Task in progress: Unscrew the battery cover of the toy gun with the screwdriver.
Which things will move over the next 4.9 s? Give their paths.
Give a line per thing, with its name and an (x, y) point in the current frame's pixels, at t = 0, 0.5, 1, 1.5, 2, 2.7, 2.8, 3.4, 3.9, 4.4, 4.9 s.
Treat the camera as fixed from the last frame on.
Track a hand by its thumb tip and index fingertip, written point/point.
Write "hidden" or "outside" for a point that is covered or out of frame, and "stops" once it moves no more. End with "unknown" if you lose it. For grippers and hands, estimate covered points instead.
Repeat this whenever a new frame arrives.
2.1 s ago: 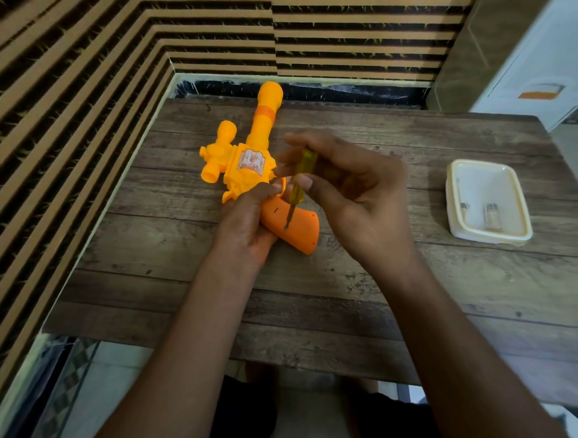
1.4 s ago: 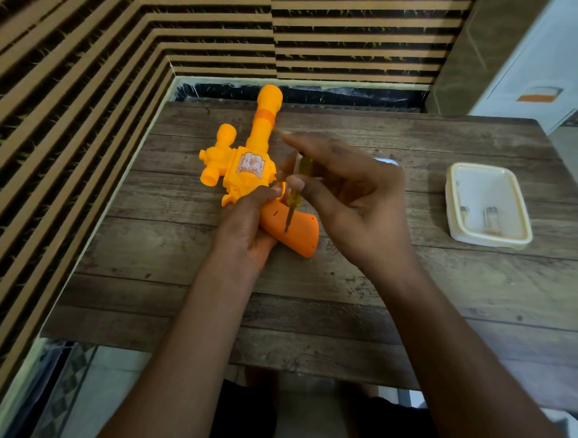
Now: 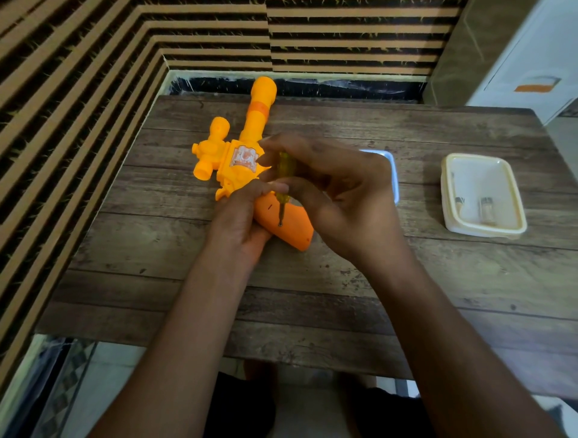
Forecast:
left hand: (283, 193)/(287, 172) (283, 194)/(286, 169) (272, 189)/(281, 169) (270, 186)/(275, 173) (273, 187)/(274, 164) (276, 185)/(275, 162) (275, 186)/(276, 162) (278, 178)/(273, 167) (287, 178)/(272, 167) (280, 185)/(276, 169) (276, 185)/(275, 169)
right hand: (288, 179)/(277, 140) (278, 182)/(271, 147) (293, 182)/(268, 139) (292, 182)/(269, 149) (298, 182)/(277, 142) (297, 181)/(279, 142) (298, 182)/(280, 142) (287, 171)/(282, 137) (283, 168)/(285, 135) (288, 174)/(288, 129) (302, 170)/(293, 129)

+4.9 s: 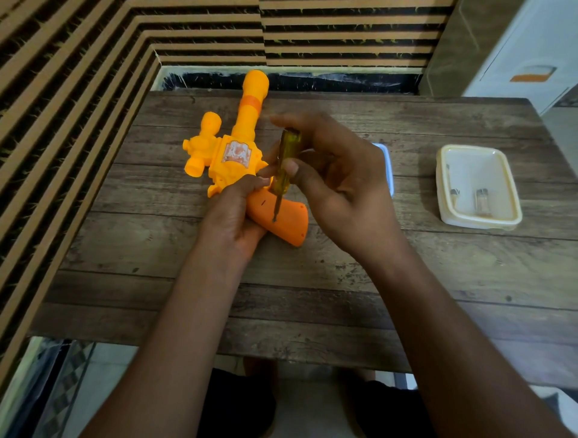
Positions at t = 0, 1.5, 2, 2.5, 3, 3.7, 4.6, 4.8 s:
orange and yellow toy gun: (238, 154) (237, 153) (236, 153) (219, 158) (215, 146) (300, 129) (286, 120) (286, 122)
yellow-handled screwdriver: (284, 174) (287, 175) (300, 154) (287, 165) (279, 172) hidden (286, 183) (286, 183)
orange battery cover: (284, 218) (284, 218) (283, 218) (261, 225) (260, 213) hidden hidden hidden
left hand: (268, 180)/(268, 164) (268, 181)/(270, 167) (270, 183)/(268, 167) (239, 178)/(245, 166) (227, 176)/(236, 157) (310, 178)/(292, 139) (283, 160)/(270, 132) (284, 162)/(271, 134)
right hand: (293, 163)/(283, 121) (285, 162)/(291, 123) (303, 152)/(310, 123) (307, 184)/(290, 181) (300, 195)/(278, 187) (291, 214)/(275, 202) (273, 215)/(252, 198) (271, 216)/(252, 197)

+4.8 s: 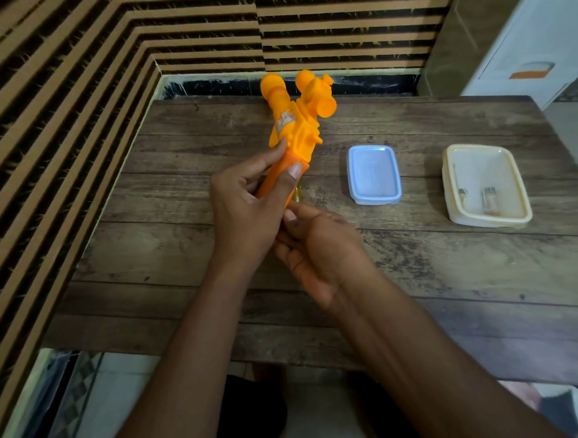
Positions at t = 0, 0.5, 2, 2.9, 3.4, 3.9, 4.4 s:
orange and yellow toy gun: (294, 126) (296, 126) (300, 130) (262, 129) (207, 161) (212, 167) (226, 158)
orange battery cover: hidden hidden hidden hidden (261, 230) (263, 226) (264, 209)
left hand: (293, 167)/(278, 139) (295, 169)/(280, 140) (303, 170)/(287, 142) (274, 160)/(238, 148) (225, 180)/(211, 174) (233, 183)/(227, 178) (248, 176)/(246, 172)
right hand: (280, 220)/(260, 201) (280, 221)/(263, 199) (290, 223)/(271, 204) (333, 204)/(319, 206) (336, 251)/(328, 254) (301, 209)/(308, 208) (286, 234)/(284, 218)

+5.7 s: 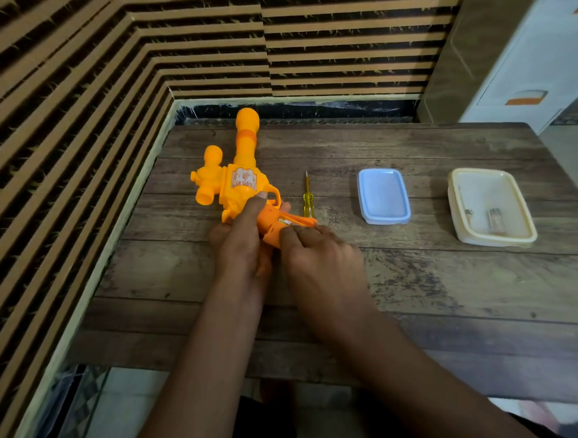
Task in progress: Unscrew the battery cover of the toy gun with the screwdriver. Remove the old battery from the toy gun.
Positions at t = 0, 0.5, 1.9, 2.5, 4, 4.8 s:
orange and yellow toy gun: (243, 179) (243, 179) (243, 179) (241, 181) (233, 192) (236, 190)
yellow-handled screwdriver: (308, 199) (308, 199) (308, 199) (308, 199) (312, 203) (293, 206)
orange battery cover: (297, 219) (337, 225) (370, 270) (356, 286) stops
white AA battery: hidden (291, 224) (293, 222) (290, 224) (279, 239) (282, 238)
white AA battery: hidden (290, 233) (290, 229) (286, 232) (276, 248) (279, 246)
left hand: (267, 196)/(267, 194) (266, 196)/(259, 188) (269, 192)/(263, 185) (265, 194)/(258, 187) (257, 203)/(260, 195) (256, 204)/(255, 195)
right hand: (295, 248)/(293, 251) (339, 229)/(329, 229) (366, 257)/(373, 237) (333, 260)/(358, 244) (331, 181)/(327, 171) (282, 208)/(294, 192)

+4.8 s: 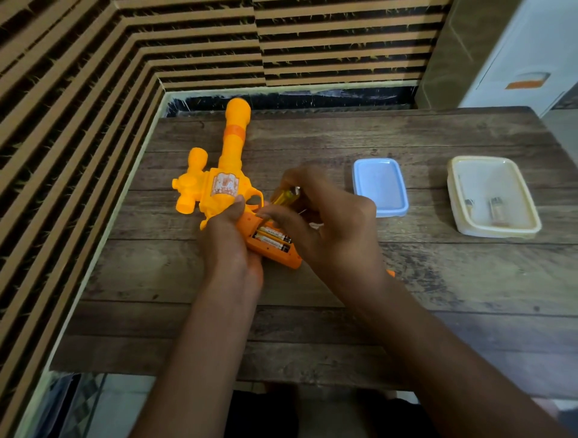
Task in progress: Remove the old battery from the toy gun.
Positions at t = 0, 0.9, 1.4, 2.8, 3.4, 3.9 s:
orange and yellow toy gun: (225, 184) (231, 181) (244, 183) (231, 181) (227, 179) (226, 175)
yellow-handled screwdriver: (282, 200) (268, 183) (263, 163) (278, 209) (288, 197) (285, 177)
white AA battery: (275, 234) (277, 233) hidden hidden (288, 209) (291, 208)
white AA battery: (272, 242) (275, 241) (291, 248) hidden (273, 239) (273, 237)
left hand: (246, 198)/(246, 189) (216, 193)/(243, 187) (240, 195)/(256, 191) (221, 192)/(246, 190) (219, 190)/(233, 191) (218, 190)/(234, 189)
right hand: (270, 203)/(283, 186) (262, 170)/(267, 150) (261, 156)/(262, 133) (271, 215)/(276, 209) (303, 205)/(291, 195) (279, 185)/(280, 172)

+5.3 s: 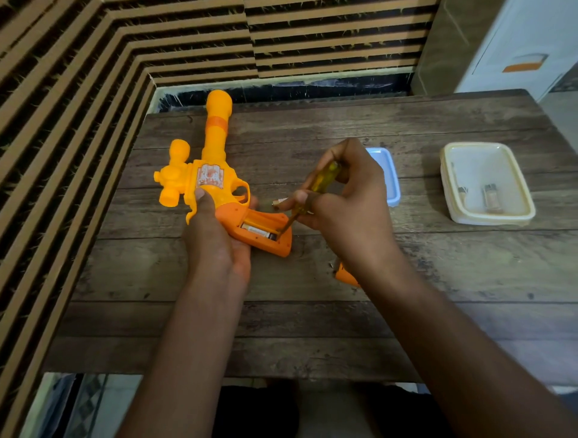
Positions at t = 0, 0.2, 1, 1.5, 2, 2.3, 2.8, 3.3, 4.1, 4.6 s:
orange and yellow toy gun: (210, 176) (208, 177) (208, 177) (208, 176) (206, 158) (204, 155) (201, 157) (184, 158) (183, 129) (188, 125)
yellow-handled screwdriver: (311, 192) (311, 189) (262, 207) (287, 195) (285, 200) (272, 189) (259, 196) (250, 175) (248, 158) (245, 140)
white AA battery: (259, 232) (257, 230) (262, 228) (271, 208) (272, 210) (273, 211) (274, 213) (274, 213) hidden hidden
left hand: (204, 189)/(223, 190) (200, 188)/(219, 190) (201, 191)/(223, 189) (202, 188)/(220, 185) (204, 170)/(229, 171) (202, 170)/(225, 182) (199, 170)/(218, 177) (179, 172)/(202, 178) (195, 158)/(218, 150) (195, 155)/(229, 156)
right hand: (303, 197)/(319, 175) (311, 190)/(325, 168) (271, 226)/(247, 194) (285, 210)/(283, 198) (280, 206)/(285, 197) (287, 204)/(282, 194) (284, 197)/(263, 184) (261, 171)/(246, 170) (302, 150)/(270, 146) (320, 160)/(279, 166)

